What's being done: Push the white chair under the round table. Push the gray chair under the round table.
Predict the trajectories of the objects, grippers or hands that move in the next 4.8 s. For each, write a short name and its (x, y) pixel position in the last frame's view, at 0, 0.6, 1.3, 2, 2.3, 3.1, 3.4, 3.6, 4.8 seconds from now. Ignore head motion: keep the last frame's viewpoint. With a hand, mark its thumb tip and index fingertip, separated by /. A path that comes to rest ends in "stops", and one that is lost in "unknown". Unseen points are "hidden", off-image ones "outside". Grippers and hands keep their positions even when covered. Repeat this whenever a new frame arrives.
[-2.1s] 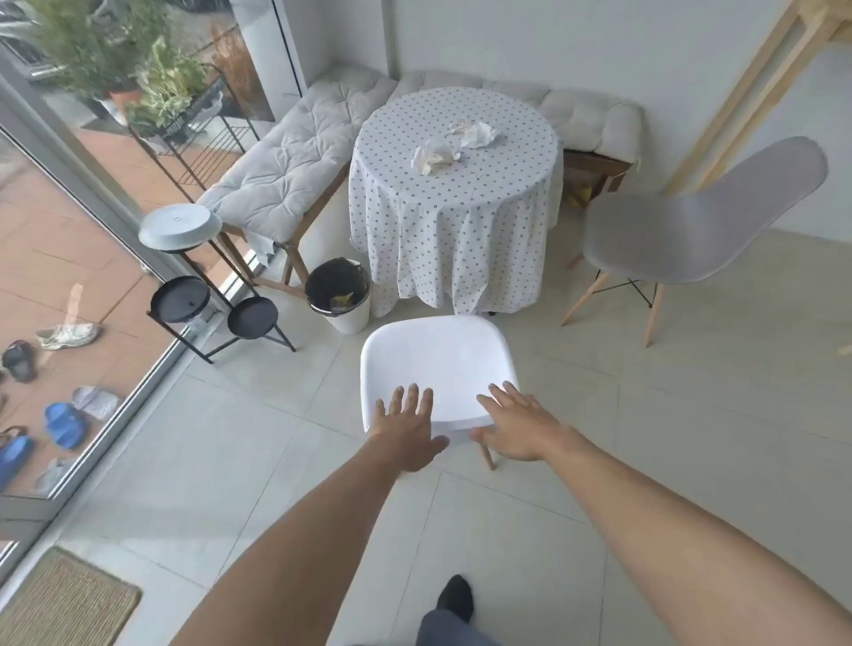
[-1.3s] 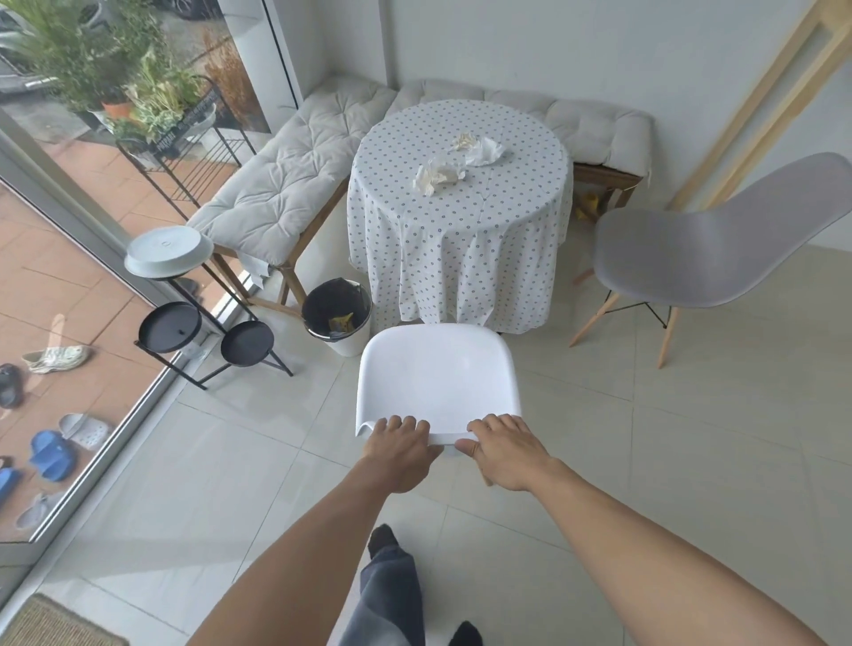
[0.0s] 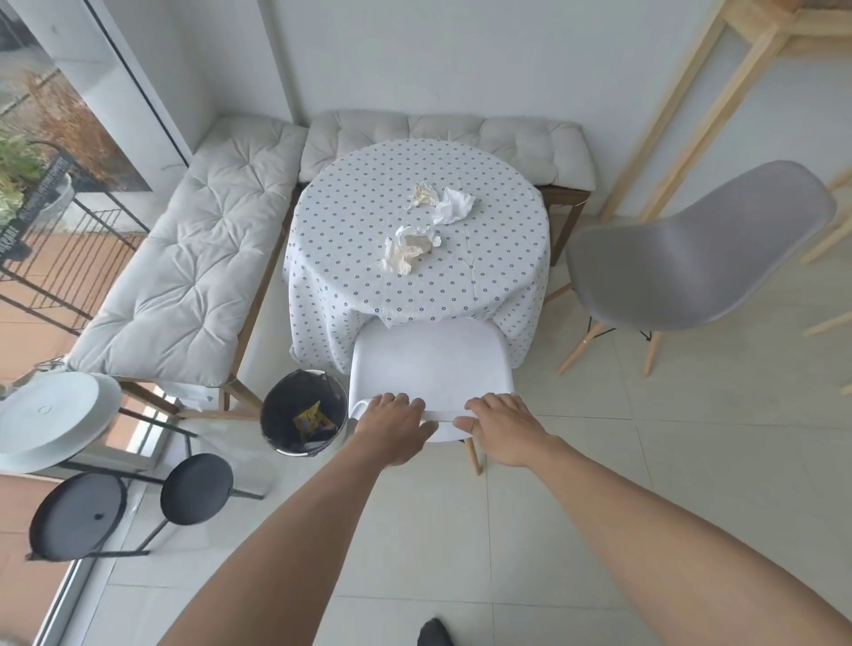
white chair: (431, 380) (434, 422) stops
gray chair: (672, 269) (672, 269) (672, 269) (672, 269) (672, 269) (672, 269) (672, 269) (672, 269) (613, 250)
left hand: (429, 420)/(413, 412) (476, 362)/(460, 327) (765, 282)/(725, 243) (788, 203)/(749, 182) (761, 179)/(723, 166) (799, 185)/(754, 189) (819, 199)/(776, 206) (824, 199)/(785, 211) (753, 177)/(736, 201)
right hand: (462, 418)/(471, 407) (542, 370)/(557, 343) outside/(846, 260) outside/(851, 178) (823, 161)/(805, 155) (810, 162)/(771, 160) (821, 173)/(781, 174) (815, 179)/(773, 182) (746, 170)/(723, 175)

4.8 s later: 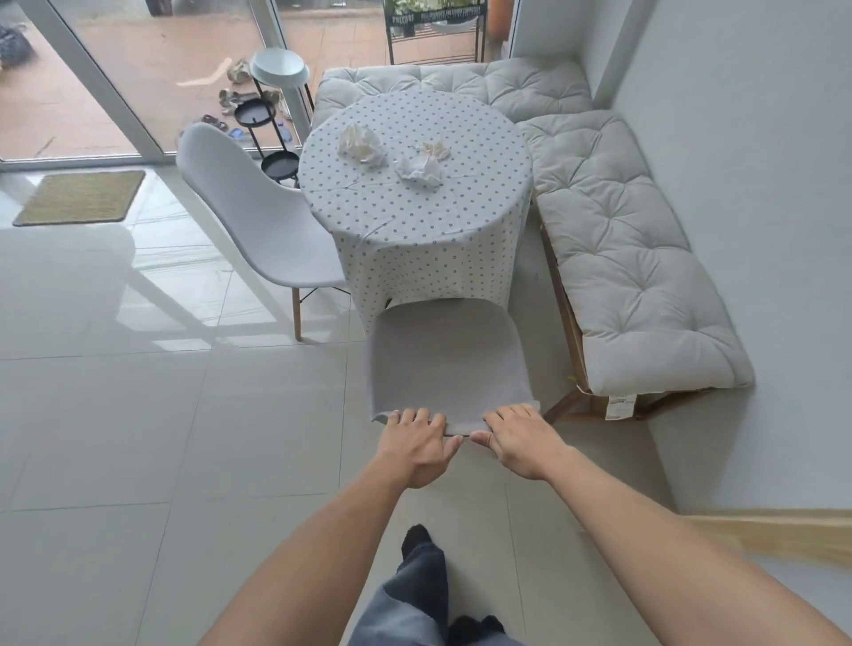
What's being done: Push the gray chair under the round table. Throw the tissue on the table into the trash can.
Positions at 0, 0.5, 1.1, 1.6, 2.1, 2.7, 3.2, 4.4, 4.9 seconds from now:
gray chair: (449, 373) (453, 321) (451, 321) (451, 321) (451, 321) (451, 321) (451, 321) hidden hidden
crumpled cream tissue: (362, 145) (362, 145) (362, 145) (362, 145) (362, 145) (362, 145) (369, 147) (346, 142) (292, 101)
crumpled white tissue with beige scrap: (422, 166) (422, 166) (422, 166) (422, 166) (422, 166) (422, 166) (417, 164) (411, 164) (324, 121)
left hand: (458, 437)/(434, 429) (459, 349)/(438, 350) (447, 305)/(430, 297) (388, 216)/(371, 194) (298, 142)/(290, 118) (338, 134)/(333, 117) (367, 149)/(372, 133) (335, 131)/(335, 137) (280, 85)/(282, 90)
right hand: (475, 432)/(492, 426) (476, 346)/(492, 348) (478, 309)/(488, 302) (427, 221)/(442, 203) (361, 151)/(385, 137) (387, 146)/(407, 139) (396, 158)/(407, 150) (404, 143)/(405, 141) (313, 100)/(316, 96)

